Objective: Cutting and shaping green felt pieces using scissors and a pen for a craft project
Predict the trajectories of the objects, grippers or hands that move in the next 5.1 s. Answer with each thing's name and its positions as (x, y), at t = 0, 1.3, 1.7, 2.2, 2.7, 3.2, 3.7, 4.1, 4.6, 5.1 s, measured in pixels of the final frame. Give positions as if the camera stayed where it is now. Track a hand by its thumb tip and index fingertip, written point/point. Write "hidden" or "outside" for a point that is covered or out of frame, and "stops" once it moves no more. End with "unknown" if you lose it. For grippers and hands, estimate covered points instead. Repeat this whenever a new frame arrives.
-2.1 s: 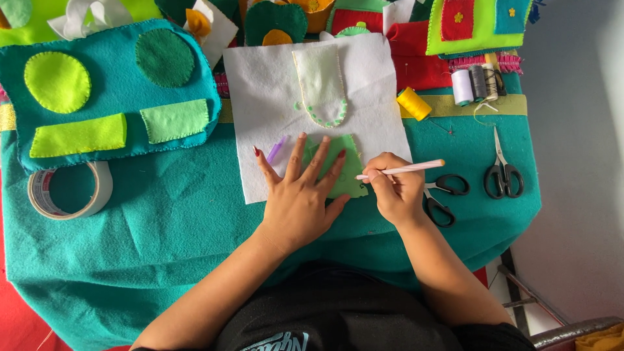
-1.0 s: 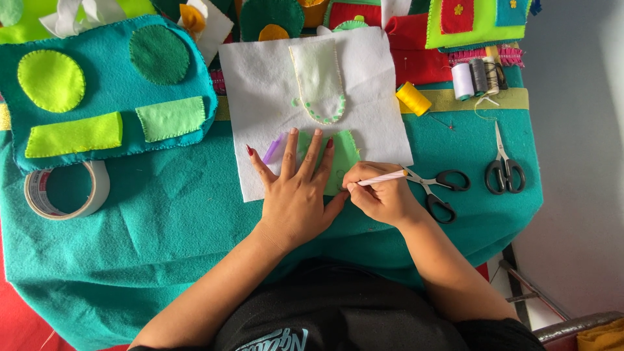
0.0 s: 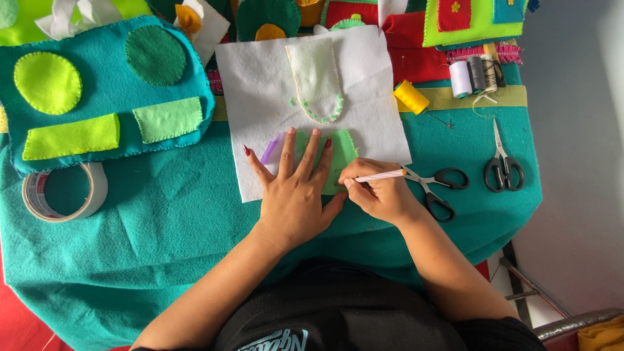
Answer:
pale pink pen: (375, 176) (479, 168) (422, 155) stops
black-handled scissors: (429, 185) (429, 185) (429, 185) (445, 208) (485, 205) (400, 172) (374, 149) (352, 206) (339, 204) (340, 200)
light green felt piece: (337, 161) (339, 164) (335, 165) (340, 165) (335, 187) (358, 183) (338, 169) (316, 125) (313, 127) (318, 124)
left hand: (341, 196)/(329, 147) (328, 191)/(319, 148) (329, 178)/(339, 161) (319, 188)/(345, 152) (317, 202)/(330, 178) (334, 205)/(336, 185) (330, 197)/(332, 194) (328, 165)/(325, 140) (330, 167)/(330, 146) (334, 173)/(332, 154)
right hand: (346, 178)/(343, 188) (452, 180)/(441, 187) (477, 170)/(484, 152) (468, 221)/(467, 207) (501, 224)/(494, 209) (373, 190)/(403, 157) (355, 155)/(393, 125) (342, 244)/(339, 204) (328, 227)/(338, 226) (331, 221)/(345, 217)

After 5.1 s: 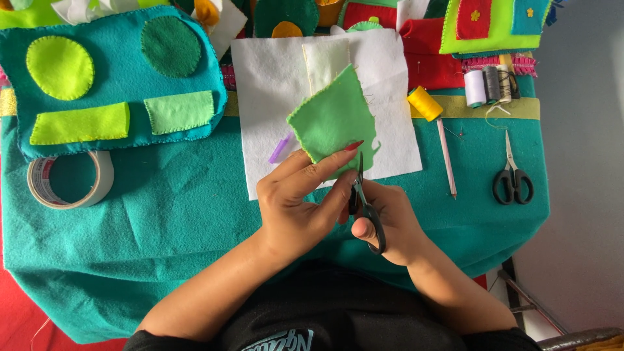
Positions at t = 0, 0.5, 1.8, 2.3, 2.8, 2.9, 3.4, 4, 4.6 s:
black-handled scissors: (362, 201) (361, 209) (329, 174) (339, 176) (352, 179) (352, 177) (364, 162) (377, 204) (376, 212)
light green felt piece: (335, 123) (326, 118) (281, 96) (287, 94) (307, 102) (309, 101) (317, 99) (335, 115) (341, 124)
left hand: (348, 174)/(348, 154) (341, 169)/(340, 143) (321, 155)/(305, 117) (324, 156)/(309, 118) (342, 161)/(327, 123) (344, 161)/(330, 124) (362, 166)/(335, 123) (348, 166)/(345, 142) (352, 171)/(351, 159)
right hand: (345, 222)/(356, 219) (338, 240)/(348, 207) (592, 170)/(602, 189) (537, 239)/(545, 242) (573, 190)/(567, 107) (501, 181)/(475, 142) (345, 195)/(359, 183) (374, 235)/(352, 207) (376, 248)/(348, 215)

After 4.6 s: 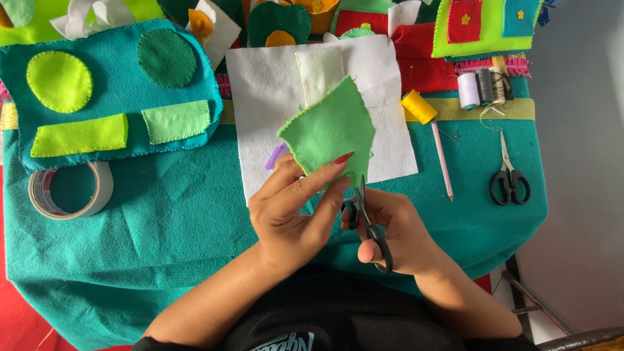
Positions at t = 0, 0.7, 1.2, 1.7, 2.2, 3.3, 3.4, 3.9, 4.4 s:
light green felt piece: (331, 133) (330, 136) (328, 135) (332, 137) (336, 140) (369, 153) (374, 151) (377, 155) (384, 162)
left hand: (343, 178)/(341, 166) (345, 183)/(340, 166) (348, 184)/(336, 164) (351, 187)/(340, 169) (354, 190)/(345, 172) (345, 192)/(350, 168) (354, 195)/(354, 168) (358, 202)/(358, 173) (354, 204)/(363, 175)
right hand: (368, 254)/(342, 221) (354, 245)/(354, 221) (352, 245)/(351, 221) (360, 246)/(355, 222) (360, 247)/(348, 218) (360, 258)/(347, 225) (366, 259)/(347, 221) (373, 258)/(347, 221) (373, 262)/(359, 242)

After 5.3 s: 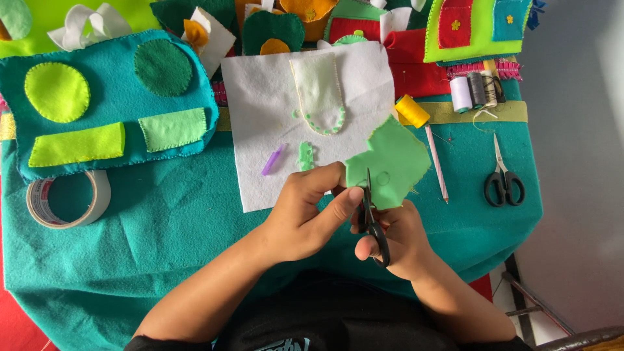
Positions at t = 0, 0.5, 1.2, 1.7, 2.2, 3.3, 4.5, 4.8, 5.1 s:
black-handled scissors: (370, 214) (372, 221) (365, 219) (370, 226) (366, 226) (363, 213) (361, 208) (362, 252) (397, 225)
light green felt piece: (390, 166) (390, 174) (384, 179) (395, 198) (390, 197) (387, 189) (383, 176) (325, 136) (357, 168)
left hand: (362, 192)/(359, 213) (366, 194)/(355, 225) (356, 192)/(343, 217) (354, 193)/(338, 217) (345, 202)/(335, 216) (345, 187)/(340, 206) (345, 172)/(342, 187) (303, 142)/(303, 158) (326, 159)/(325, 165)
right hand: (362, 252)/(356, 225) (366, 263)/(355, 222) (358, 265)/(346, 232) (357, 273)/(351, 238) (365, 281)/(361, 240) (356, 260)/(356, 224) (343, 246)/(350, 223) (363, 283)/(370, 251) (423, 268)/(387, 249)

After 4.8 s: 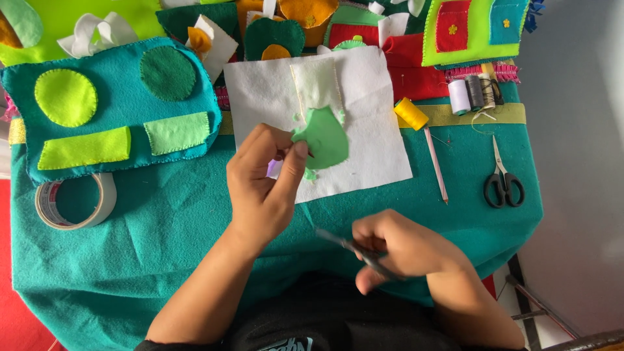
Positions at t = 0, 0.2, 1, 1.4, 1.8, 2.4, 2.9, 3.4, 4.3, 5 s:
black-handled scissors: (361, 253) (394, 226) (380, 226) (375, 216) (376, 215) (368, 212) stops
light green felt piece: (323, 140) (354, 171) (346, 167) (352, 184) (361, 175) (364, 178) (364, 174) (362, 173) (358, 175) (352, 172)
left hand: (302, 146)/(302, 161) (324, 163)/(323, 168) (323, 159)/(327, 171) (334, 172)/(337, 188) (339, 178)/(341, 193) (345, 183)/(345, 197) (343, 183)/(342, 190) (345, 183)/(343, 191) (347, 185)/(344, 189) (347, 188)/(342, 194)
right hand: (362, 284)/(369, 253) (419, 268)/(386, 251) (375, 264)/(378, 245) (365, 242)/(373, 238) (372, 244)/(369, 236) (359, 242)/(370, 233) (356, 243)/(366, 231) (358, 245)/(360, 230) (356, 248)/(363, 236) (358, 254)/(366, 232)

